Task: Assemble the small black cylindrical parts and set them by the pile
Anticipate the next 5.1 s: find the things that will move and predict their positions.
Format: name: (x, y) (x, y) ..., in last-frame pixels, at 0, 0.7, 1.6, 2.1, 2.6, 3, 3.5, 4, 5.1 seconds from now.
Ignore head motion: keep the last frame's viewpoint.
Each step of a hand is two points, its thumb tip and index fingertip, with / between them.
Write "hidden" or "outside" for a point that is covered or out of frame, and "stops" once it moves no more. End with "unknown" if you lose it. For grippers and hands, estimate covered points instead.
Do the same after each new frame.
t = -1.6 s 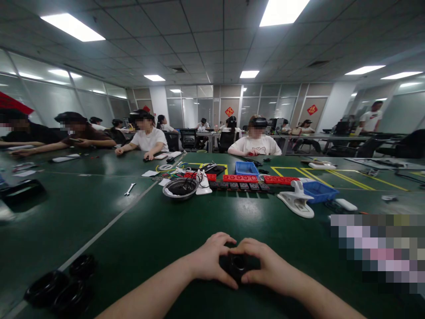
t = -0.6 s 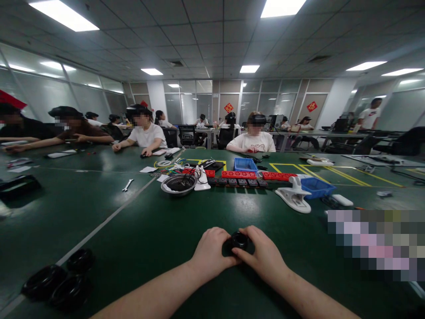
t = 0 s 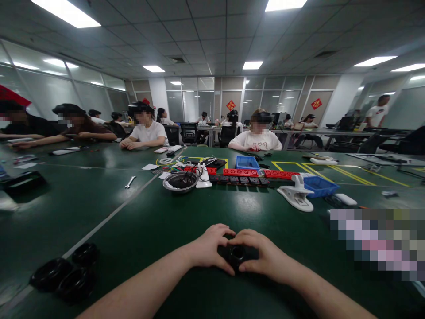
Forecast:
black cylindrical plastic fitting: (237, 254) (241, 239) (236, 256) (243, 239) (243, 237) (240, 243) (237, 250) (241, 241) (241, 240)
left hand: (235, 275)/(239, 250) (241, 256)/(238, 240) (233, 278)/(243, 252) (236, 247)/(232, 246) (243, 256)/(241, 246) (239, 260)/(241, 238) (233, 269)/(239, 248) (242, 261)/(237, 244) (234, 249)/(233, 239)
right hand: (240, 269)/(230, 244) (237, 245)/(243, 236) (240, 275)/(230, 246) (240, 246)/(243, 233) (242, 244)/(244, 233) (238, 253)/(239, 237) (240, 265)/(234, 241) (238, 250)/(242, 235) (239, 250)/(239, 232)

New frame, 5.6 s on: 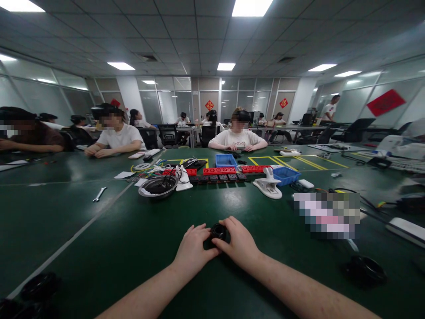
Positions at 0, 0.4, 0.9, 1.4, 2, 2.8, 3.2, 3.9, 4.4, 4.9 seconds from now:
black cylindrical plastic fitting: (218, 233) (216, 238) (216, 237) (219, 232) (216, 242) (220, 234) (219, 232) (215, 246) (221, 233) (219, 234)
left hand: (220, 249)/(218, 239) (217, 256)/(220, 235) (213, 254)/(215, 229) (218, 247)/(217, 237) (217, 261)/(222, 236) (213, 245)/(212, 230) (218, 247)/(216, 241) (216, 267)/(221, 241) (217, 243)/(213, 237) (221, 251)/(216, 236)
right hand: (216, 241)/(219, 226) (215, 251)/(216, 235) (216, 250)/(216, 234) (217, 240)/(220, 226) (217, 255)/(214, 237) (217, 245)/(218, 229) (217, 242)/(218, 226) (218, 260)/(211, 238) (216, 244)/(219, 227) (215, 244)/(217, 229)

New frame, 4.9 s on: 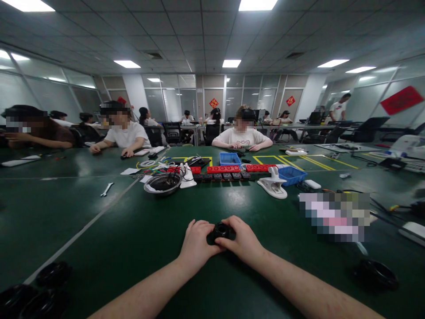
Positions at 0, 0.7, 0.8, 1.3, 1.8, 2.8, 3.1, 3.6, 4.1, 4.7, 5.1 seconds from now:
left hand: (224, 248)/(220, 233) (217, 257)/(219, 230) (216, 249)/(216, 229) (224, 248)/(221, 238) (225, 249)/(221, 234) (220, 241)/(217, 234) (222, 245)/(221, 237) (220, 261)/(224, 239) (216, 250)/(218, 232) (225, 250)/(220, 234) (221, 254)/(223, 235)
right hand: (219, 241)/(221, 227) (223, 252)/(214, 231) (222, 247)/(217, 227) (221, 239)/(223, 225) (218, 244)/(219, 228) (220, 240)/(223, 225) (221, 239)/(223, 225) (226, 256)/(217, 235) (224, 251)/(221, 231) (219, 243)/(222, 229) (220, 250)/(218, 231)

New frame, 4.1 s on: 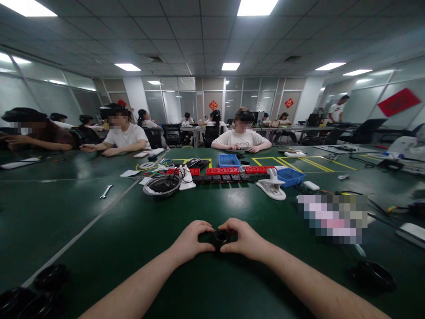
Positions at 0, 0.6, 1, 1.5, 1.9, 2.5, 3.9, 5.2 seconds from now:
black cylindrical plastic fitting: (223, 237) (221, 237) (219, 238) (218, 248) (223, 234) (220, 235) (223, 237) (224, 235)
left hand: (215, 252)/(217, 233) (223, 252)/(219, 236) (220, 256)/(221, 237) (216, 270)/(224, 239) (217, 246)/(217, 239) (221, 249)/(219, 234) (221, 254)/(219, 240) (218, 246)/(217, 241)
right hand: (223, 253)/(220, 233) (218, 245)/(221, 231) (219, 252)/(217, 233) (222, 262)/(211, 239) (220, 245)/(221, 230) (217, 245)/(221, 231) (220, 246)/(224, 233) (220, 245)/(226, 233)

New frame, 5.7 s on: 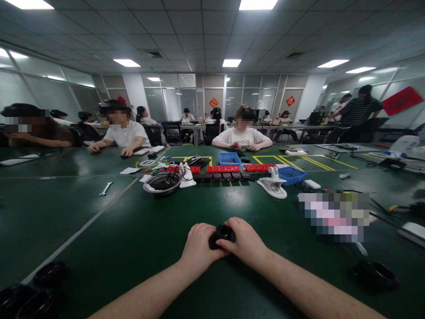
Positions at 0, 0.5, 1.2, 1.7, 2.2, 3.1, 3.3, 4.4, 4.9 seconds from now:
black cylindrical plastic fitting: (223, 234) (221, 247) (224, 231) (223, 235) (218, 247) (222, 232) (221, 237) (224, 233) (222, 237)
left hand: (227, 251)/(221, 235) (220, 271)/(227, 242) (219, 242)/(217, 238) (222, 250)/(222, 233) (214, 269)/(225, 241) (225, 250)/(223, 234) (223, 250)/(222, 232) (221, 246)/(220, 240) (223, 249)/(221, 237)
right hand: (220, 244)/(225, 231) (226, 264)/(215, 240) (222, 241)/(223, 226) (220, 243)/(222, 228) (223, 262)/(211, 238) (221, 241)/(221, 227) (219, 245)/(219, 229) stops

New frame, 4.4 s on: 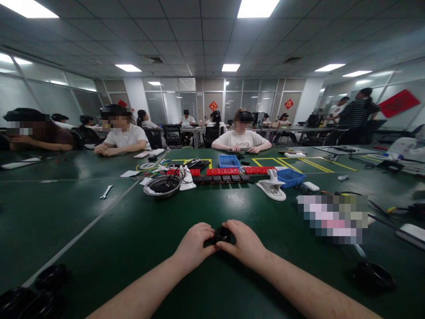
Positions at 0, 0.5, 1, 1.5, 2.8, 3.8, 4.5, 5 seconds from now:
black cylindrical plastic fitting: (223, 236) (221, 239) (218, 250) (223, 235) (220, 250) (222, 237) (219, 248) (222, 235)
left hand: (220, 248)/(219, 242) (222, 252)/(221, 239) (215, 275)/(225, 246) (218, 247)/(217, 241) (216, 271)/(225, 241) (220, 250)/(220, 236) (214, 265)/(223, 242) (220, 256)/(221, 243)
right hand: (220, 245)/(223, 232) (219, 248)/(219, 232) (222, 267)/(212, 242) (221, 244)/(222, 230) (225, 266)/(211, 242) (220, 246)/(222, 232) (223, 264)/(211, 240) (220, 246)/(222, 232)

